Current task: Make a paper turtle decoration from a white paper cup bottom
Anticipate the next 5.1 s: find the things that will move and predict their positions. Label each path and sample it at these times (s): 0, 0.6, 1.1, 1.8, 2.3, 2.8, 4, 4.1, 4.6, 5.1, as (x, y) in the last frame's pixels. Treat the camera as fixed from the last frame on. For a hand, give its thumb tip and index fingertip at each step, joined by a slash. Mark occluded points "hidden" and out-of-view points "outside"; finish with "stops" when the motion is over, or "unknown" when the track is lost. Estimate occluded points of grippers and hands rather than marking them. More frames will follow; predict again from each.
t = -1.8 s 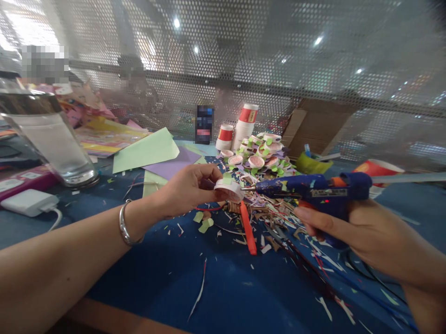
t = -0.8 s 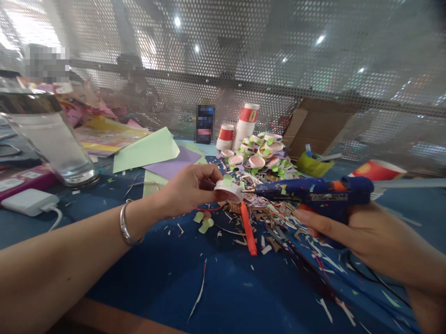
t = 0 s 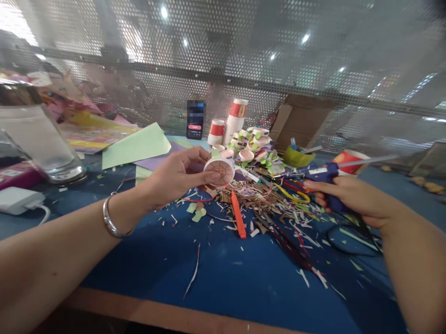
white paper cup bottom: (219, 172) (214, 168) (210, 159) (215, 176) (220, 185) (221, 186) (221, 190) (221, 191) (223, 192) (223, 182)
blue hot glue gun: (321, 176) (318, 198) (309, 192) stops
small green paper piece: (201, 212) (201, 212) (201, 212) (236, 179) (235, 181) (233, 182) (232, 186) (232, 187) (235, 184) hidden
left hand: (223, 177)/(213, 170) (218, 170)/(208, 168) (210, 165)/(206, 157) (220, 180)/(207, 177) (218, 191)/(211, 186) (219, 191)/(208, 186) (223, 195)/(214, 190) (223, 196)/(214, 190) (223, 197)/(215, 193) (230, 192)/(219, 186)
right hand: (303, 180)/(320, 199) (300, 181)/(312, 188) (200, 214)/(206, 215) (239, 178)/(243, 181) (239, 180)/(242, 182) (235, 183)/(239, 185) (230, 190)/(232, 193) (229, 191)/(231, 194) (232, 190)/(234, 191) (231, 186)/(234, 182)

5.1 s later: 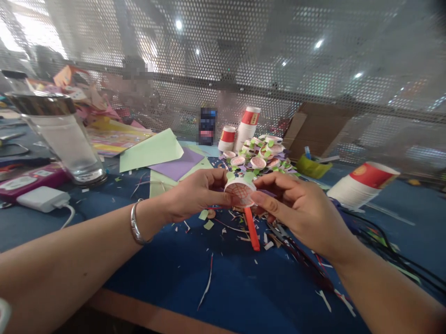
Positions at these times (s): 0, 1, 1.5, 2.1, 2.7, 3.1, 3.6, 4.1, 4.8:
white paper cup bottom: (240, 192) (240, 201) (237, 195) (221, 181) (224, 179) (225, 175) (227, 176) (227, 176) (233, 184)
left hand: (248, 203)/(235, 196) (240, 196)/(246, 189) (238, 190)/(240, 163) (223, 177)/(216, 153) (221, 177)/(215, 159) (224, 177)/(217, 160) (225, 182)/(220, 166) (226, 181)/(220, 165) (230, 193)/(227, 171)
right hand: (248, 197)/(250, 193) (247, 204)/(245, 196) (251, 193)/(248, 186) (275, 181)/(270, 192) (316, 174)/(316, 181) (310, 197)/(317, 198) (314, 202)/(351, 216) unknown

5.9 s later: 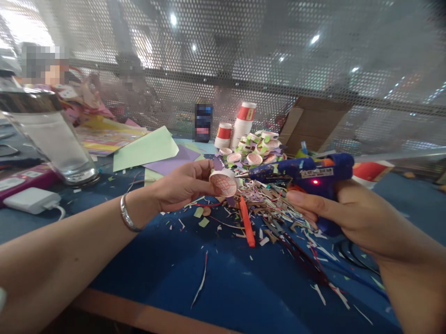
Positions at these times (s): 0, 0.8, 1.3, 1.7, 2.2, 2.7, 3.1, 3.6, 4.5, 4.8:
white paper cup bottom: (224, 183) (223, 188) (221, 188) (223, 187) (223, 179) (223, 179) (223, 179) (223, 180) (223, 183) (214, 170)
blue hot glue gun: (312, 173) (306, 178) (302, 181) (307, 179) (314, 176) (313, 177) (312, 178) (311, 177) (322, 189) (325, 200)
left hand: (226, 193)/(221, 181) (229, 198)/(220, 182) (231, 197)/(221, 184) (230, 197)/(220, 184) (228, 184)/(218, 174) (228, 185)/(218, 176) (226, 185)/(218, 176) (228, 185)/(220, 177) (229, 187)/(222, 180) (216, 172)/(213, 167)

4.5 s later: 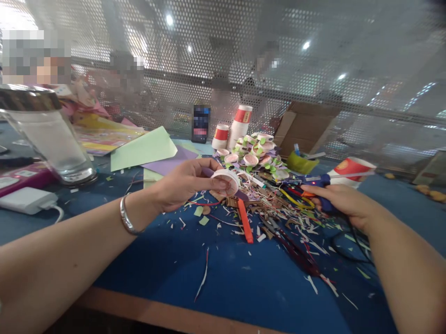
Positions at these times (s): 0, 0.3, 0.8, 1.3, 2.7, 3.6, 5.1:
white paper cup bottom: (225, 182) (216, 169) (202, 157) (204, 157) (208, 160) (223, 182) (208, 162)
blue hot glue gun: (315, 187) (318, 198) (308, 198) stops
small green paper piece: (199, 211) (199, 211) (199, 211) (198, 211) (206, 196) (229, 172) (206, 152)
left hand: (231, 185)/(224, 179) (218, 172)/(216, 167) (208, 154)/(201, 156) (210, 155)/(202, 155) (214, 162)/(207, 157) (230, 189)/(223, 179) (216, 161)/(208, 159)
right hand: (303, 184)/(312, 203) (304, 186)/(322, 197) (201, 212)/(204, 212) (198, 213)/(197, 211) (207, 197)/(211, 199) (232, 176)/(236, 176) (209, 212)/(205, 214)

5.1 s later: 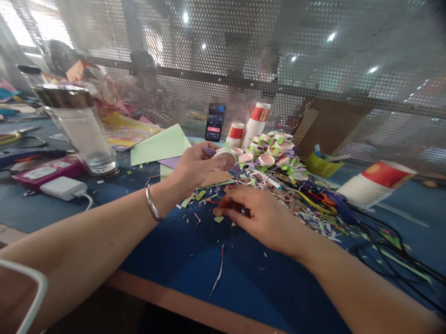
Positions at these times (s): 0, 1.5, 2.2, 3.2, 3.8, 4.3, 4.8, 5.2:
white paper cup bottom: (225, 160) (237, 172) (241, 177) (242, 178) (242, 178) (243, 179) (242, 181) (239, 180)
small green paper piece: (224, 149) (235, 160) (241, 166) (241, 165) (241, 165) (242, 166) (243, 167) hidden
small green paper piece: (219, 219) (262, 169) (255, 171) (254, 173) (253, 172) (252, 173) (251, 173) (246, 166)
left hand: (234, 159)/(225, 156) (243, 177)/(230, 167) (247, 184)/(233, 173) (248, 184)/(234, 174) (248, 185)/(234, 174) (249, 186)/(234, 175) (249, 186)/(234, 177) (250, 183)/(240, 177)
right hand: (225, 209)/(221, 211) (262, 166)/(263, 163) (257, 168)/(259, 164) (254, 171)/(256, 169) (255, 172)/(254, 171) (255, 172)/(254, 170) (268, 162)/(265, 163) (261, 173)/(252, 170)

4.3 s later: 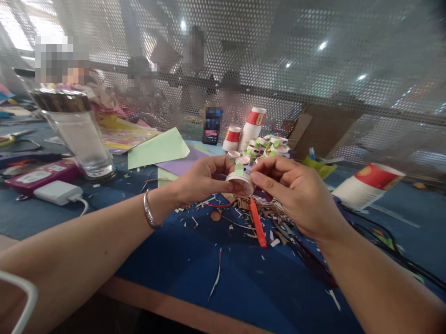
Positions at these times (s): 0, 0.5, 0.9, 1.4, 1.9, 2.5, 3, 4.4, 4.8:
white paper cup bottom: (240, 183) (239, 185) (236, 183) (231, 174) (226, 166) (231, 167) (231, 172) (240, 172) (239, 165)
small green paper piece: (249, 176) (248, 176) (243, 169) hidden hidden hidden hidden hidden hidden
left hand: (246, 189)/(231, 179) (246, 190)/(231, 180) (246, 186)/(237, 181) (238, 171)/(234, 172) (230, 163)/(227, 164) (238, 164)/(231, 165) (234, 164)/(226, 170) (251, 181)/(247, 174) (248, 170)/(239, 170)
right hand: (251, 175)/(251, 173) (264, 165)/(261, 167) (257, 177)/(248, 173) (267, 170)/(260, 168) (256, 171)/(255, 177) (254, 170)/(252, 175) (254, 171)/(252, 176) (255, 173)/(254, 175) (251, 180)/(244, 178)

